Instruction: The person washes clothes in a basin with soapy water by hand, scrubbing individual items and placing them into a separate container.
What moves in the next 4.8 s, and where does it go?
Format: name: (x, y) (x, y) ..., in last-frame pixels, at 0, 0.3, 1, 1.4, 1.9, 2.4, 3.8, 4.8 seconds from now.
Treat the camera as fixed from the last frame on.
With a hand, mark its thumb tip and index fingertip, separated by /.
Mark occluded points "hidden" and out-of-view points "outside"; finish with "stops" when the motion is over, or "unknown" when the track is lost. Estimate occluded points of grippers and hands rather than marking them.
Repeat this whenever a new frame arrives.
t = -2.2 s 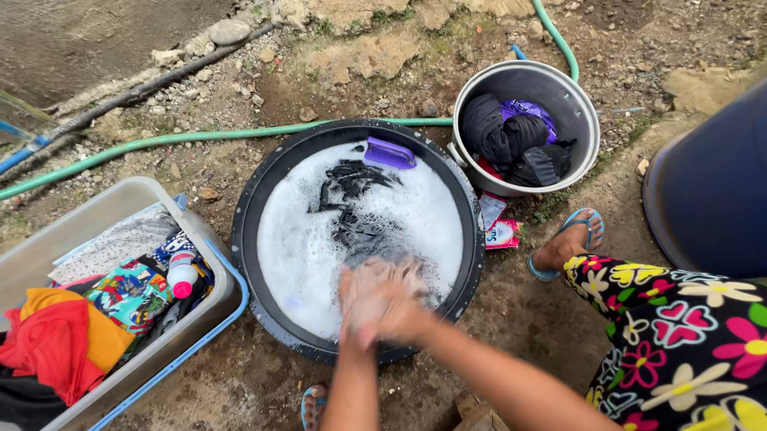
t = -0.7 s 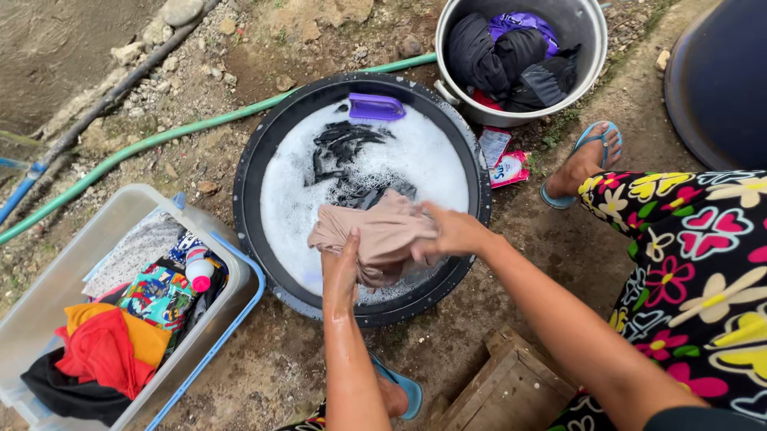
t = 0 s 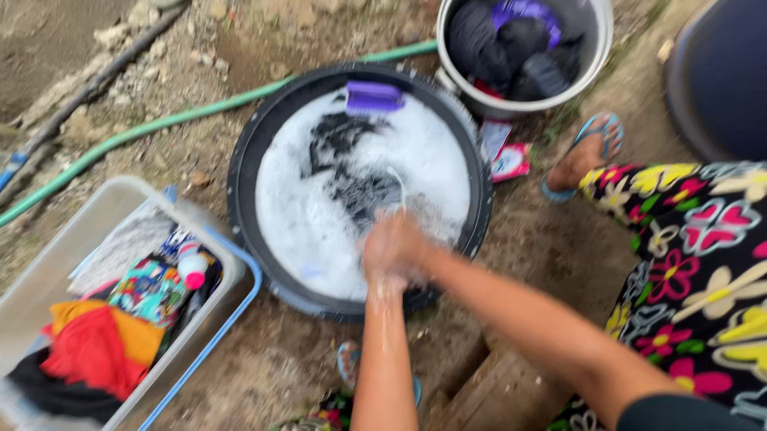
pale pink garment: (391, 245) (410, 250) (377, 227) (391, 233) (402, 239) (385, 230) (395, 222) (386, 236)
left hand: (381, 224)/(398, 217) (389, 227)/(406, 224) (344, 221)/(355, 208) (372, 222)/(391, 214) (389, 225)/(401, 220) (338, 234)/(359, 222) (387, 216)/(402, 213) (335, 235)/(356, 225)
right hand: (363, 243)/(367, 234) (381, 202)/(386, 191) (414, 243)/(407, 216) (364, 266)/(367, 255) (379, 196)/(389, 195) (408, 239)/(392, 212) (373, 263)/(364, 252) (416, 245)/(398, 223)

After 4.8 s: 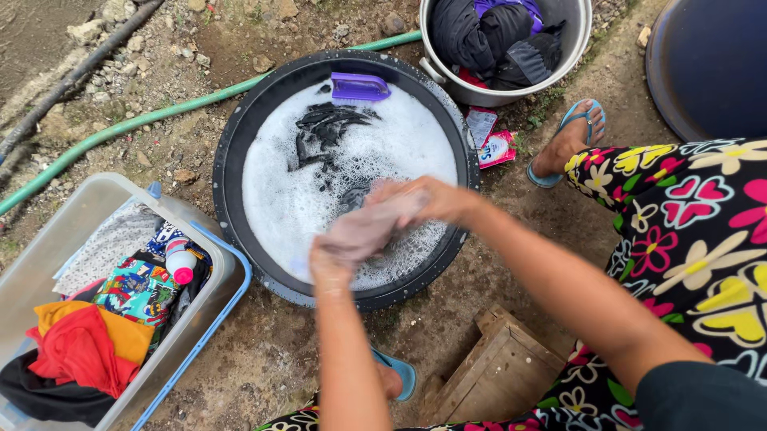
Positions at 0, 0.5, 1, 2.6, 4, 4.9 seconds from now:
pale pink garment: (369, 227) (379, 223) (390, 224) (379, 220) (374, 234) (384, 224)
left hand: (318, 229)/(339, 218) (369, 219)/(380, 210) (396, 220)/(381, 197) (354, 209)/(360, 200) (346, 211)/(372, 203) (352, 217)/(382, 204)
right hand: (398, 234)/(380, 214) (346, 268)/(349, 264) (361, 205)/(363, 179) (381, 175)/(387, 173) (372, 195)/(378, 202) (345, 267)/(342, 245)

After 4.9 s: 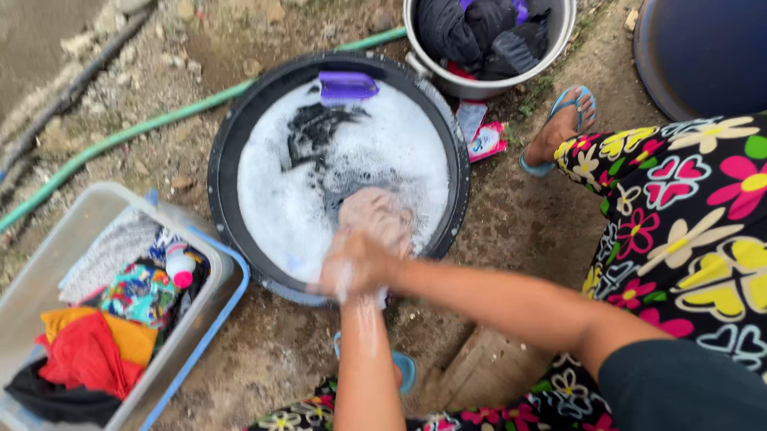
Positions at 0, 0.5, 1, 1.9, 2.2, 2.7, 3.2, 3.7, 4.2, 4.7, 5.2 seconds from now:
pale pink garment: (374, 225) (375, 229) (353, 224) (373, 237) (353, 207) (364, 230) (358, 224) (366, 223) (377, 229) (368, 212) (385, 198)
left hand: (341, 219)/(371, 206) (335, 204)/(367, 203) (323, 216)/(322, 217) (347, 205)/(366, 197) (321, 213)/(331, 207) (323, 219)/(351, 206) (327, 213)/(335, 204) (338, 200)/(346, 196) (351, 216)/(366, 208) (339, 202)/(349, 199) (388, 251)/(385, 248)
right hand: (336, 268)/(333, 247) (365, 185)/(372, 182) (389, 231)/(385, 210) (343, 203)/(355, 205) (405, 213)/(389, 185) (328, 255)/(327, 241) (353, 177)/(353, 183) (370, 232)/(363, 199) (346, 250)/(344, 225) (382, 186)/(367, 170) (398, 180)/(376, 172)

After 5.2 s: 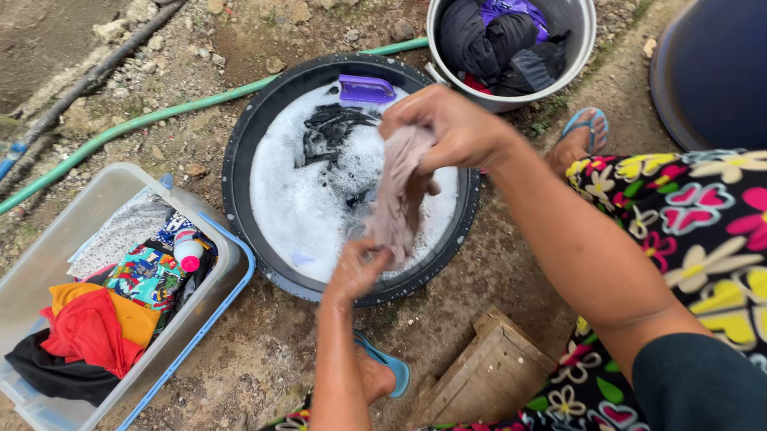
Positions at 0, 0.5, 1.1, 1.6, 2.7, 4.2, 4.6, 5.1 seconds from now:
pale pink garment: (399, 195) (382, 209) (385, 218) (368, 152) (369, 156) (379, 181) (365, 226) (359, 216)
left hand: (397, 249)/(393, 245) (391, 256)/(378, 246) (357, 218)/(351, 222) (406, 178)/(328, 127) (374, 166)/(333, 124) (322, 165)/(354, 163) (382, 191)/(375, 198) (363, 178)/(353, 194)
right hand: (415, 177)/(393, 167) (401, 236)/(395, 219) (399, 216)/(397, 200) (332, 104)/(312, 79) (381, 167)/(385, 143) (391, 201)/(383, 172) (391, 322)/(363, 309) (367, 273)/(352, 271)

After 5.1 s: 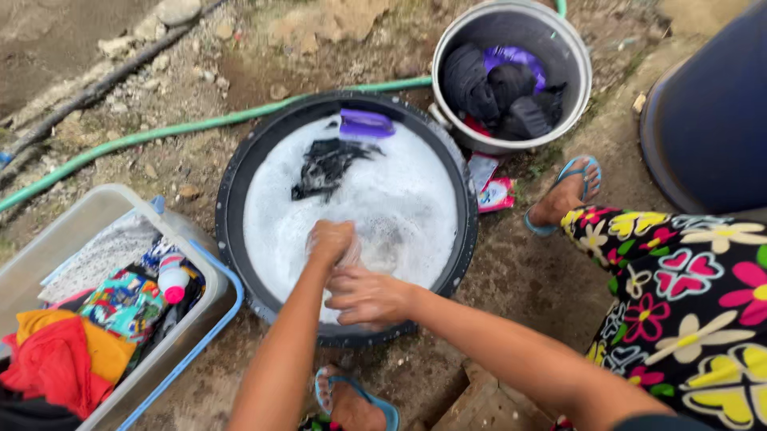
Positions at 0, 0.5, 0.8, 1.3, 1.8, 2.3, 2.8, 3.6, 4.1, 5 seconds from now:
pale pink garment: (348, 263) (489, 89) (475, 108) stops
maroon patterned garment: hidden hidden hidden hidden hidden (381, 256) (368, 224) (368, 185) (378, 227) (322, 274)
left hand: (354, 221)/(344, 235) (333, 231)/(333, 238) (300, 269)/(292, 269) (318, 268)/(312, 268) (329, 284)/(321, 283) (347, 275)/(338, 264) (384, 255)/(354, 217) (348, 183)/(330, 164) (307, 244)/(309, 242) (291, 233)/(302, 245)
right hand: (352, 319)/(337, 316) (540, 100)/(535, 89) (489, 127)/(487, 123) (345, 258)/(328, 248) (406, 263)/(412, 249) (374, 247)/(385, 253) (352, 201)/(352, 213) (455, 105)/(457, 107) (441, 101)/(453, 103) (319, 244)/(319, 250)

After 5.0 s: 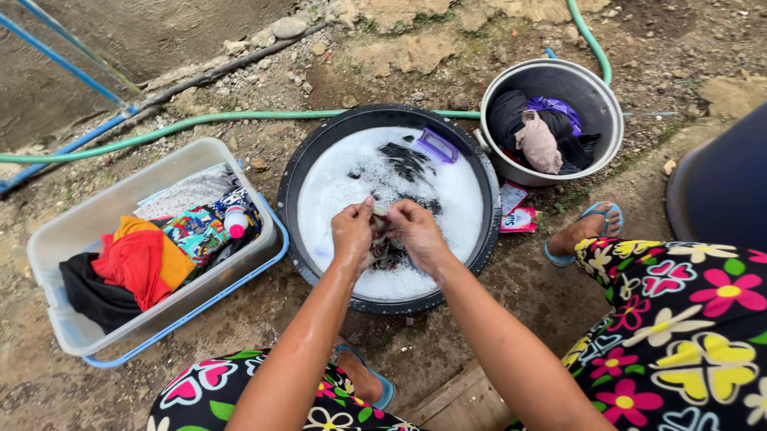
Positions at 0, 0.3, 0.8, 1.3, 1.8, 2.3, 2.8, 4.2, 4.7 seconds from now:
maroon patterned garment: (386, 237) (396, 238) (395, 230) (400, 201) (414, 209) (396, 205) (399, 196) (402, 219) (389, 241)
left hand: (371, 198)/(376, 211) (373, 207)/(379, 224) (372, 205)/(382, 208) (204, 177)/(210, 172) (378, 226)/(355, 192) (396, 163)/(405, 171) (366, 149)/(366, 157) (399, 204)/(399, 217) (348, 208)/(365, 206)
right hand: (391, 211)/(390, 216) (413, 205)/(409, 211) (422, 190)/(413, 195) (576, 154)/(563, 156) (470, 148)/(464, 154) (445, 174)/(440, 159) (473, 126)/(458, 139) (418, 190)/(424, 189) (383, 239)/(384, 227)

